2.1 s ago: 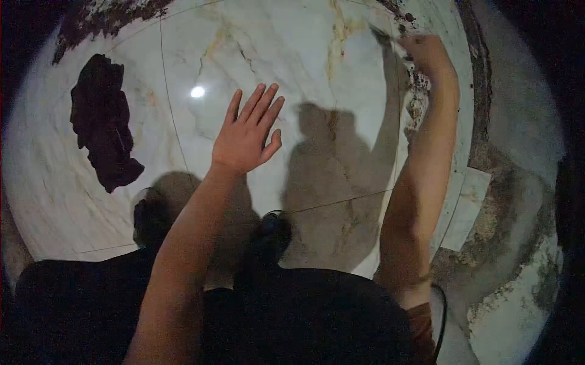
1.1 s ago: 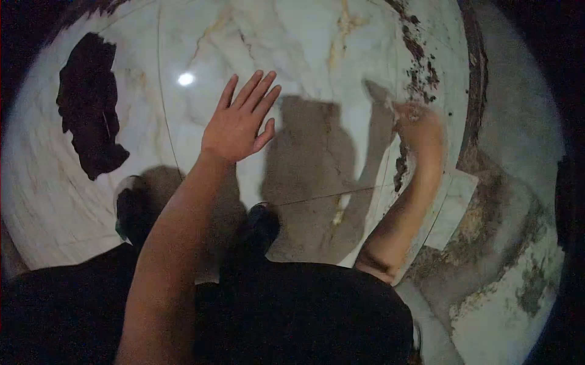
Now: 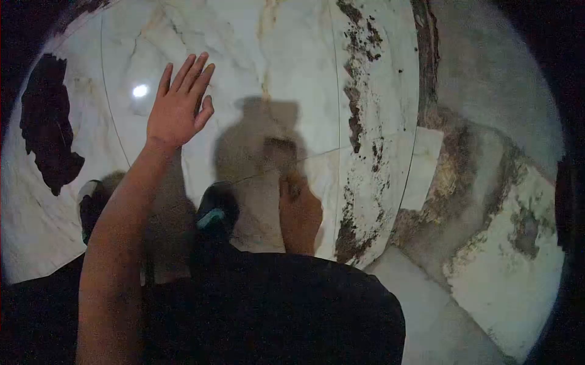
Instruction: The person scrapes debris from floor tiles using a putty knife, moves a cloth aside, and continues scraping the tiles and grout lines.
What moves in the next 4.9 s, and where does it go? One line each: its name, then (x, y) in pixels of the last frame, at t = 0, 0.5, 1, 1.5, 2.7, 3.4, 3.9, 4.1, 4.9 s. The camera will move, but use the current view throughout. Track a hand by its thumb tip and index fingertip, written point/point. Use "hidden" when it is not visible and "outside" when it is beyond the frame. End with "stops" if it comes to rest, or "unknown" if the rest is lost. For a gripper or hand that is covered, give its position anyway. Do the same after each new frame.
metal putty knife: (284, 162) (292, 160) (302, 151) (311, 147) (280, 134) (273, 170) (268, 179) (238, 116) (215, 172)
left hand: (204, 95)/(211, 63) (204, 94)/(212, 63) (205, 94)/(213, 64) (206, 96)/(213, 64) (201, 95)/(210, 65) (140, 72)/(140, 55) (115, 81)/(109, 81) (127, 91)/(118, 93) (95, 104)/(87, 82)
right hand: (283, 183)/(292, 186) (287, 176)/(295, 177) (297, 165)/(309, 168) (311, 161)/(317, 165) (283, 157)/(292, 148) (274, 189)/(282, 179) (272, 195)/(279, 185) (239, 139)/(249, 129) (231, 196)/(234, 182)

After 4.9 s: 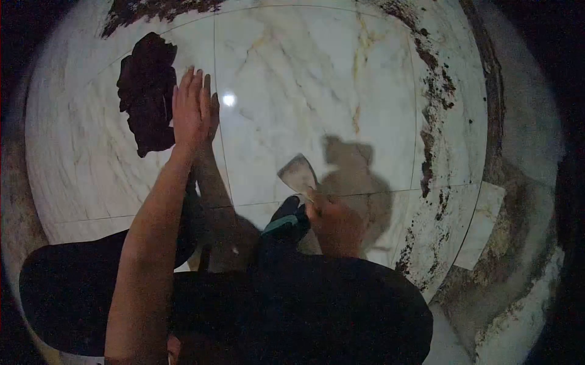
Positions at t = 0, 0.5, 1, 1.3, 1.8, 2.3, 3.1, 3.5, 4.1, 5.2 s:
metal putty knife: (303, 182) (285, 174) (270, 154) (267, 154) (265, 156) (263, 155) (256, 77) (287, 131) (322, 126) (348, 106)
left hand: (206, 93)/(201, 72) (188, 75)/(191, 63) (192, 80)/(192, 67) (192, 72)/(188, 57) (184, 76)/(178, 58) (159, 84)/(148, 66) (182, 99)/(170, 80) (212, 102)/(202, 83) (274, 131)/(268, 106) (273, 131)/(263, 104)
right hand: (311, 206)/(317, 194) (293, 197)/(295, 185) (276, 175)/(278, 165) (275, 174)/(276, 164) (272, 176)/(275, 163) (266, 166)/(267, 156) (260, 101)/(266, 93) (287, 144)/(296, 138) (323, 147)/(331, 141) (346, 124)/(356, 119)

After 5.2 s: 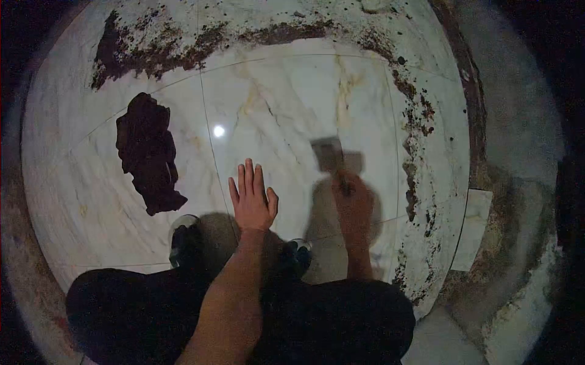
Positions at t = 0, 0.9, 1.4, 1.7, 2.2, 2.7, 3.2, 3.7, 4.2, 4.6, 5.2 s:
metal putty knife: (333, 162) (335, 187) (338, 212) (337, 190) (336, 201) (336, 208) (335, 204) (337, 204) (335, 192) (334, 186) (341, 185)
right hand: (332, 182)/(340, 173) (333, 207)/(342, 198) (335, 225)/(342, 217) (334, 206)/(341, 198) (331, 216)/(338, 207) (331, 224)/(337, 216) (331, 222)/(338, 213) (331, 219)/(337, 213) (329, 214)/(338, 203) (330, 205)/(337, 198) (338, 200)/(349, 193)

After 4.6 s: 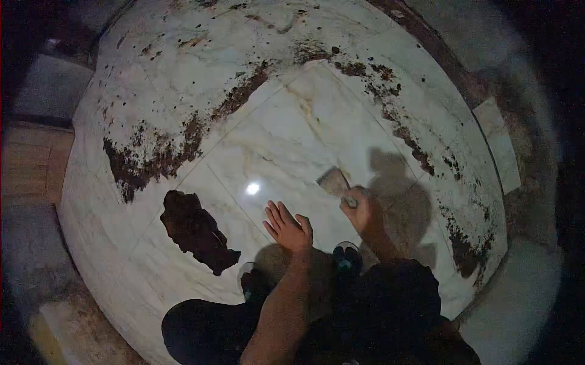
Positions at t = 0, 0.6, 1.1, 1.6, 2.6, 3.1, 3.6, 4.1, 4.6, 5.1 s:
metal putty knife: (339, 187) (343, 184) (359, 196) (357, 187) (341, 168) (352, 183) (357, 190) (352, 186) (344, 173) (333, 160)
right hand: (343, 204)/(347, 196) (347, 197)/(353, 186) (366, 213)/(371, 203) (361, 204)/(365, 195) (346, 186)/(352, 175) (357, 201)/(363, 191) (360, 206)/(365, 199) (357, 201)/(363, 194) (347, 188)/(353, 179) (341, 174)/(346, 165)

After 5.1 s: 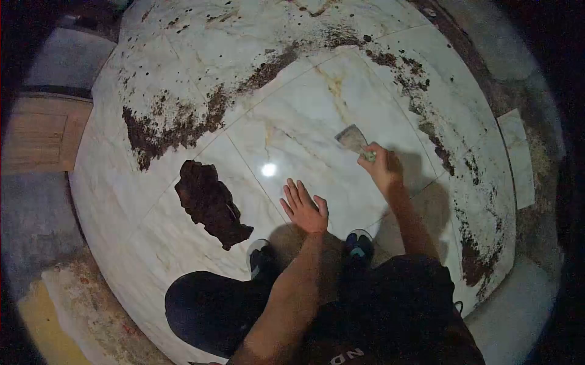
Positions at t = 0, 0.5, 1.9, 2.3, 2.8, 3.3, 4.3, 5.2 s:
metal putty knife: (357, 144) (349, 136) (346, 154) (330, 121) (332, 119) (323, 123) (278, 127) (260, 118)
right hand: (364, 159)/(370, 151) (354, 150)/(361, 143) (348, 163)/(355, 152) (333, 133)/(343, 123) (335, 126)/(346, 120) (327, 135)/(336, 130) (286, 143)/(289, 135) (267, 124)/(269, 116)

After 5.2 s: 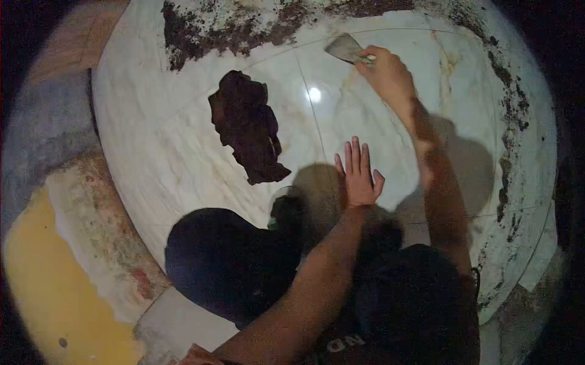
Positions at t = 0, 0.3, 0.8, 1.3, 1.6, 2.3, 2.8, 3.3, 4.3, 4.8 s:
metal putty knife: (351, 53) (358, 70) (336, 51) (332, 62) (318, 76) (341, 92) (345, 84) (320, 63) (312, 66) (338, 73)
right hand: (358, 64)/(362, 55) (361, 85)/(367, 74) (345, 68)/(353, 58) (345, 76)/(343, 61) (333, 92)/(328, 81) (345, 100)/(345, 92) (354, 101)/(360, 99) (331, 78)/(335, 75) (325, 83)/(323, 76) (345, 82)/(342, 76)

